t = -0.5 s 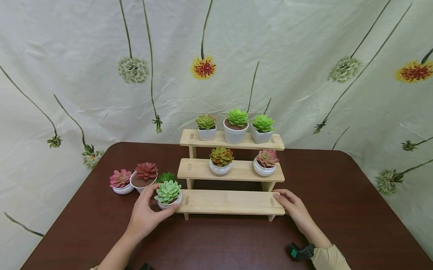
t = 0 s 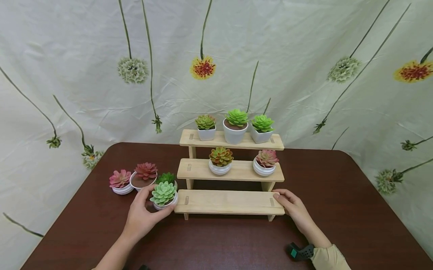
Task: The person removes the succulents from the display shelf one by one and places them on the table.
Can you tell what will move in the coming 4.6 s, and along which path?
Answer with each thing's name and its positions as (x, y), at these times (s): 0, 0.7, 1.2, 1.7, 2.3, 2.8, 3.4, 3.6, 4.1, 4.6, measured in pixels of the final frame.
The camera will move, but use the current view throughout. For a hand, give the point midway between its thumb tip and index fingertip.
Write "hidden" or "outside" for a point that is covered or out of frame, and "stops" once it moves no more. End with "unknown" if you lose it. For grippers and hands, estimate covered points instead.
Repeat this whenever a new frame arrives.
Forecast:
pale mint-green succulent in round white pot: (164, 196) (162, 201) (163, 203) stops
left hand: (159, 196) (158, 200) (159, 201) (160, 198) (163, 185) (173, 177) (191, 169) (196, 168) (206, 165) (210, 161)

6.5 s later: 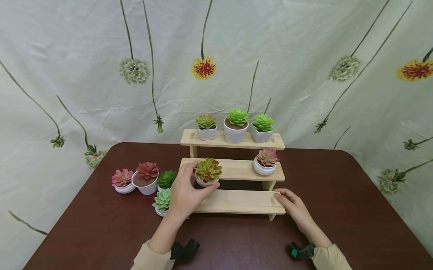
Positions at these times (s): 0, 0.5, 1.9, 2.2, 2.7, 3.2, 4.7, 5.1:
orange-green succulent in round white pot: (208, 172) (203, 175) (180, 183) (174, 186) (171, 185) (162, 190) (151, 201) (148, 203)
left hand: (202, 172) (197, 176) (174, 184) (168, 187) (165, 186) (158, 190) (148, 200) (146, 202)

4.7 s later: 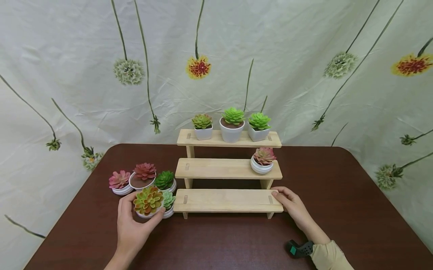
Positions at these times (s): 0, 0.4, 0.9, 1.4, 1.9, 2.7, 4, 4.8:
orange-green succulent in round white pot: (148, 202) (145, 204) (141, 206) (136, 209) (140, 217) (139, 214) (135, 208) (135, 208)
left hand: (145, 201) (143, 203) (138, 206) (133, 208) (137, 215) (135, 212) (140, 207) (157, 188)

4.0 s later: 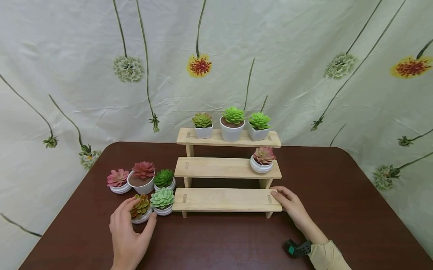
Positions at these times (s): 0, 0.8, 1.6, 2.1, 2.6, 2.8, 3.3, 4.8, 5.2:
left hand: (139, 206) (156, 187) (189, 167) (205, 164) (221, 164) (227, 164) (238, 161) (257, 160) (250, 161)

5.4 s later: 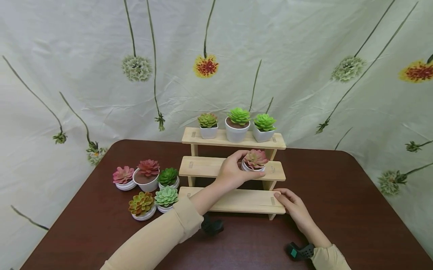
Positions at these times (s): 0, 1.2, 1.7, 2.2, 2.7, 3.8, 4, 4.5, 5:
pink-and-green succulent in ribbed white pot: (254, 161) (215, 168) (190, 171) (157, 170) (129, 177) (109, 199) (110, 200) (113, 203) (114, 204)
left hand: (250, 163) (212, 168) (187, 171) (155, 168) (128, 173) (106, 195) (108, 197) (112, 200) (110, 200)

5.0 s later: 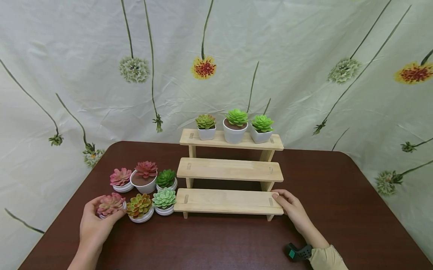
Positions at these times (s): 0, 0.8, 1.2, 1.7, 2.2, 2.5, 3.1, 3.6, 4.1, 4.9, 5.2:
left hand: (107, 202) (106, 190) (114, 176) (143, 162) (168, 153) (181, 145) (197, 137) (196, 128) (191, 123) unknown

